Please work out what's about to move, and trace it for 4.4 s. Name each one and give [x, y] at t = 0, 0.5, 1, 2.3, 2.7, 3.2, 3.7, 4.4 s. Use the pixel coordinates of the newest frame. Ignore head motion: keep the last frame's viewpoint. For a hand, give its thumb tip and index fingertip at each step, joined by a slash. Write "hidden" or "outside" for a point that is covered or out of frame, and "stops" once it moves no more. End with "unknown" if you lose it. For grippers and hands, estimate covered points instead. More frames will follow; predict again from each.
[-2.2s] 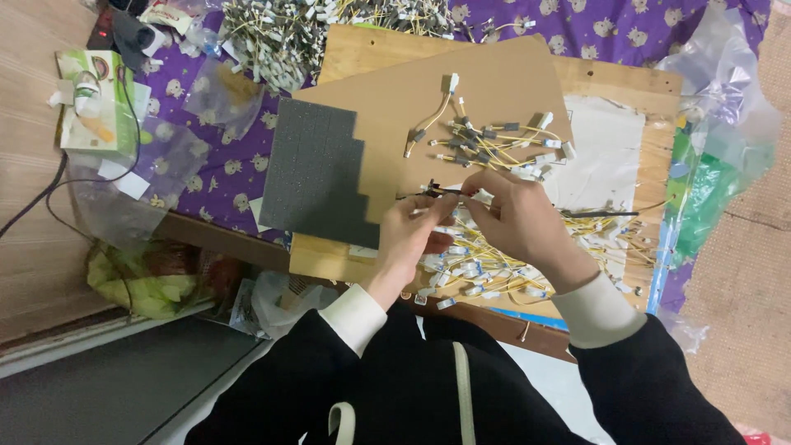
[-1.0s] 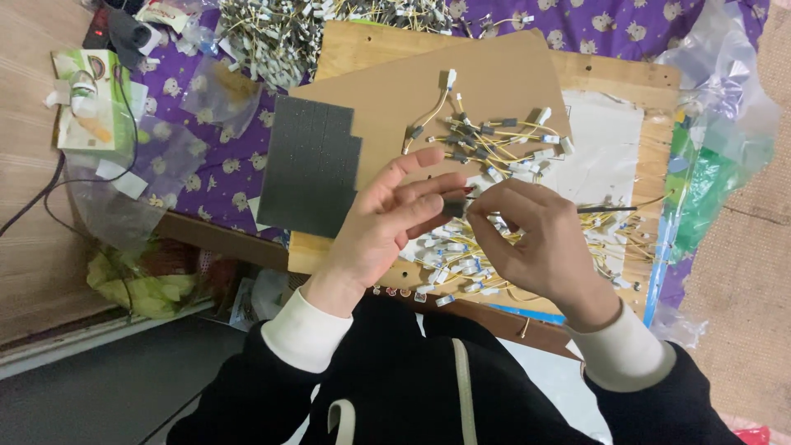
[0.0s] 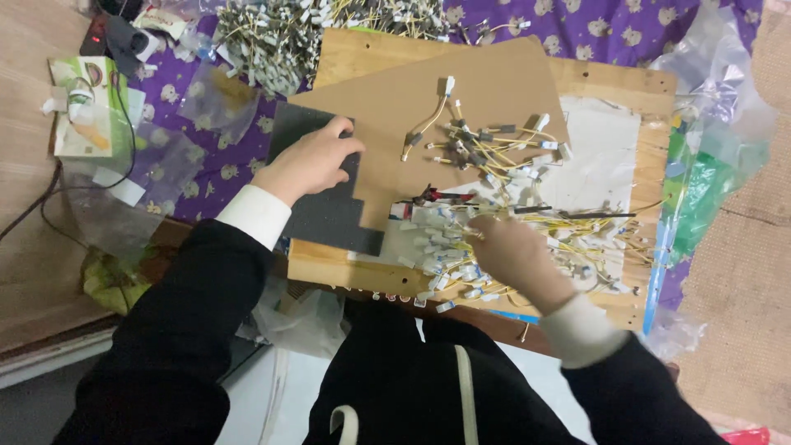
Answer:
dark gray foam sheet: [319, 195] [326, 206] [305, 171] [305, 171] [305, 171] [305, 171] [304, 158] [307, 159]
yellow wire with white connectors: hidden [494, 203] [452, 190] [466, 188] [473, 206] [468, 212] hidden hidden
small gray foam strip: hidden [342, 155] [395, 174] [450, 179] [456, 203] [457, 211] hidden hidden
left hand: [340, 179]/[356, 157] [355, 170]/[343, 149] [396, 186]/[384, 178] [412, 171]/[462, 178] [461, 221]/[455, 166] [462, 234]/[455, 165] [348, 198]/[361, 168] [340, 198]/[333, 183]
right hand: [471, 239]/[470, 229] [495, 226]/[483, 223] [464, 195]/[452, 193] [478, 191]/[473, 193] [481, 207]/[478, 210] [481, 224]/[474, 227] [506, 169]/[506, 169] [498, 225]/[497, 221]

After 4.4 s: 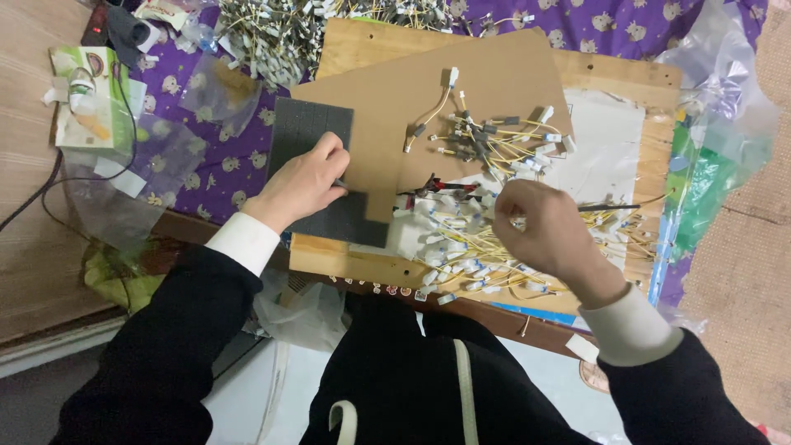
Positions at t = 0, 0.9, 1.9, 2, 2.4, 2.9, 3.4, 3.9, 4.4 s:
yellow wire with white connectors: [494, 220] [460, 180] [462, 184] [462, 185] [464, 184] [464, 187] [483, 200] [480, 213] [483, 221]
small gray foam strip: [341, 184] [369, 151] [448, 197] [448, 198] [449, 194] [452, 190] [470, 202] [471, 213] [473, 219]
left hand: [341, 191]/[334, 176] [370, 167]/[360, 170] [453, 209]/[440, 214] [452, 208]/[439, 215] [454, 204]/[443, 211] [456, 193]/[450, 221] [458, 196]/[472, 188] [457, 185]/[471, 175] [467, 206]/[472, 176]
right hand: [498, 219]/[497, 216] [470, 182]/[460, 160] [475, 197]/[463, 146] [476, 197]/[462, 147] [476, 198]/[463, 151] [472, 189]/[465, 179] [495, 198]/[490, 198] [499, 208]/[489, 209] [493, 218]/[490, 221]

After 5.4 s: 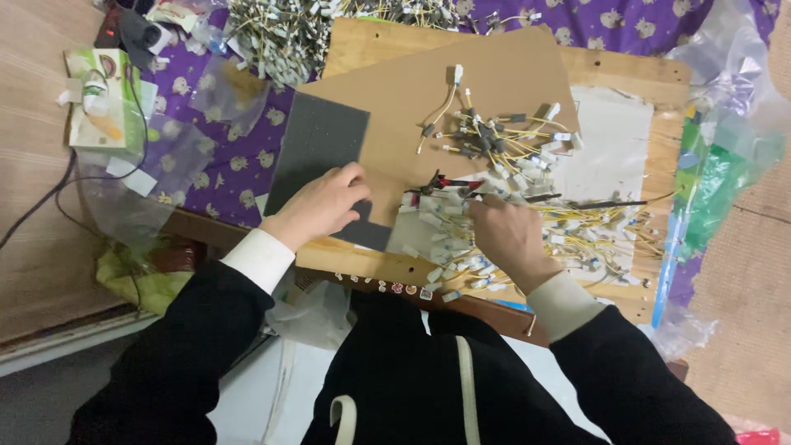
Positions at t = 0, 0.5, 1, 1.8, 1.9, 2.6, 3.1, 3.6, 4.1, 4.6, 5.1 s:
dark gray foam sheet: [318, 161] [317, 159] [317, 160] [317, 160] [317, 160] [317, 160] [317, 160] [317, 160] [317, 160] [317, 160] [323, 178]
yellow wire with white connectors: hidden [457, 178] [531, 162] [461, 182] [466, 182] [471, 182] [474, 186] [474, 198] [462, 214] [502, 158] [535, 113]
small gray foam strip: hidden [368, 196] [380, 177] [395, 185] [423, 193] [459, 190] [459, 177] [459, 193] [454, 214] hidden hidden
left hand: [354, 217]/[360, 201] [366, 217]/[359, 193] [373, 186]/[364, 186] [389, 195]/[386, 183] [418, 206]/[415, 196] [456, 202]/[448, 194] [462, 201]/[452, 179] [437, 174]/[454, 158] [447, 228]/[483, 169] [460, 218]/[493, 203] [355, 135]/[367, 117]
right hand: [482, 216]/[475, 216] [459, 177]/[455, 173] [513, 176]/[546, 124] [486, 185]/[459, 178] [484, 188]/[460, 161] [482, 198]/[466, 174] [480, 201]/[466, 186] [482, 204]/[473, 200] [471, 213]/[473, 223] [474, 220]/[475, 230] [553, 127]/[548, 95]

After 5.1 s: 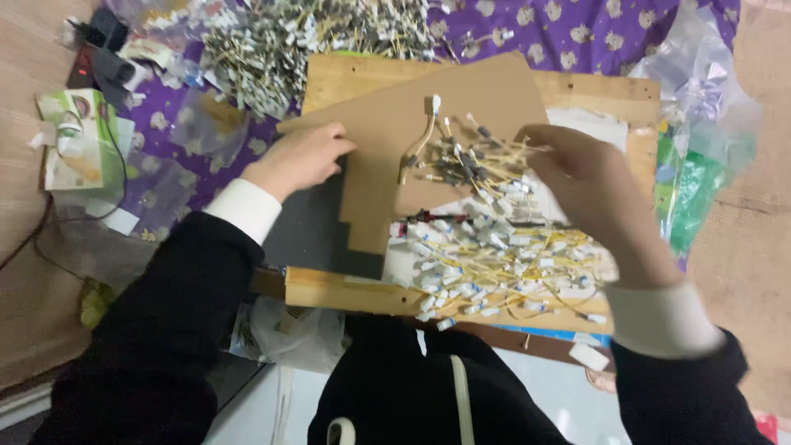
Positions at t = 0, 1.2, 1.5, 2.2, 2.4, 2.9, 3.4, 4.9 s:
dark gray foam sheet: [309, 216] [294, 217] [294, 217] [294, 217] [294, 217] [294, 217] [294, 217] [298, 253]
yellow wire with white connectors: hidden [495, 209] [438, 214] [454, 213] [454, 217] [452, 235] [457, 246] hidden
small gray foam strip: hidden [361, 200] [377, 220] [440, 224] [440, 219] [446, 249] [443, 244] hidden
left hand: [338, 171]/[349, 152] [361, 213]/[346, 209] [381, 233]/[367, 229] [447, 220]/[434, 229] [444, 230]/[437, 241] [443, 247]/[451, 223] [430, 249]/[439, 200] [328, 174]/[303, 171]
right hand: [531, 163]/[525, 130] [504, 217]/[497, 217] [443, 218]/[442, 217] [462, 226]/[453, 208] [459, 216]/[456, 210] [471, 233]/[462, 233] [465, 245]/[460, 251] [482, 254]/[473, 246]

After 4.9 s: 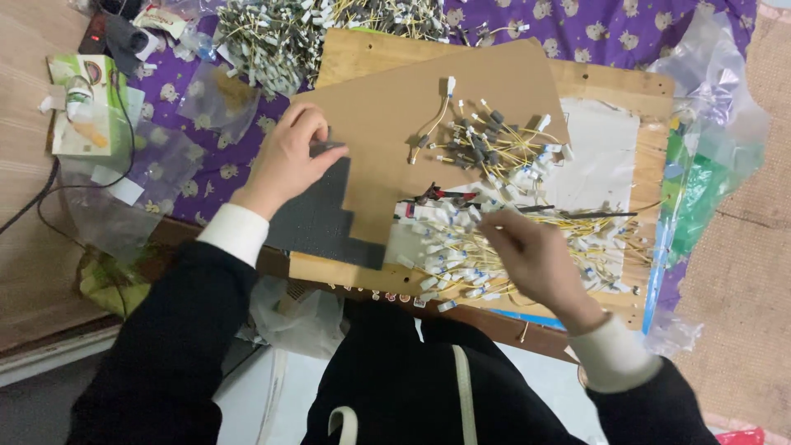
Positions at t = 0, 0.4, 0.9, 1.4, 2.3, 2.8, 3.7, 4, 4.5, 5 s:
dark gray foam sheet: [311, 210] [297, 187] stops
yellow wire with white connectors: hidden hidden [484, 228] [441, 191] [464, 191] [464, 192] [466, 207] [459, 205] [462, 223] [442, 93]
small gray foam strip: [326, 148] [350, 164] [353, 175] [362, 182] [451, 201] [451, 202] [453, 219] [453, 200] [459, 222] [427, 112]
left hand: [340, 147]/[316, 142] [361, 163]/[335, 168] [362, 181]/[339, 183] [370, 190]/[349, 193] [456, 209]/[444, 217] [453, 196]/[440, 211] [451, 205]/[461, 196] [447, 212]/[457, 179] [469, 243]/[477, 180] [388, 138]/[386, 109]
right hand: [488, 235]/[479, 226] [459, 246]/[460, 239] [498, 230]/[489, 222] [450, 188]/[445, 190] [469, 199]/[459, 189] [473, 201]/[464, 189] [475, 205]/[468, 205] [476, 210]/[467, 212] [473, 230]/[470, 240] [469, 218]/[479, 219]

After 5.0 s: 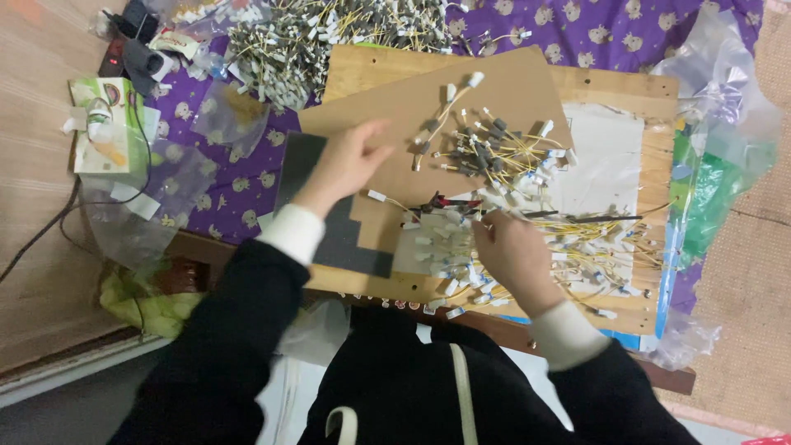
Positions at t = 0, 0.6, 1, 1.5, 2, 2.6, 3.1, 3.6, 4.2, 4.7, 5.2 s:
dark gray foam sheet: [331, 231] [320, 209] [320, 222] [309, 207] stops
yellow wire with white connectors: hidden [493, 218] [459, 203] [467, 202] [466, 201] [474, 216] [476, 217] [466, 216] [469, 206] [472, 218] hidden
small gray foam strip: hidden [324, 156] [341, 143] [456, 214] [454, 209] [464, 228] [464, 218] [463, 218] [462, 212] [459, 223] hidden
left hand: [393, 151]/[391, 124] [339, 173]/[325, 155] [345, 167]/[329, 150] [452, 226]/[445, 227] [461, 205]/[445, 218] [457, 215]/[470, 206] [439, 197]/[451, 173] [457, 240]/[467, 213] [460, 233]/[463, 218] [450, 226]/[467, 189] [402, 187]/[415, 176]
right hand: [475, 227]/[486, 227] [507, 217]/[505, 214] [463, 207]/[465, 202] [474, 213]/[468, 199] [477, 214]/[465, 193] [486, 215]/[474, 214] [486, 215]/[477, 218] [490, 212]/[477, 212] [492, 208]/[482, 212] [485, 227]/[476, 229] [486, 202]/[481, 204]

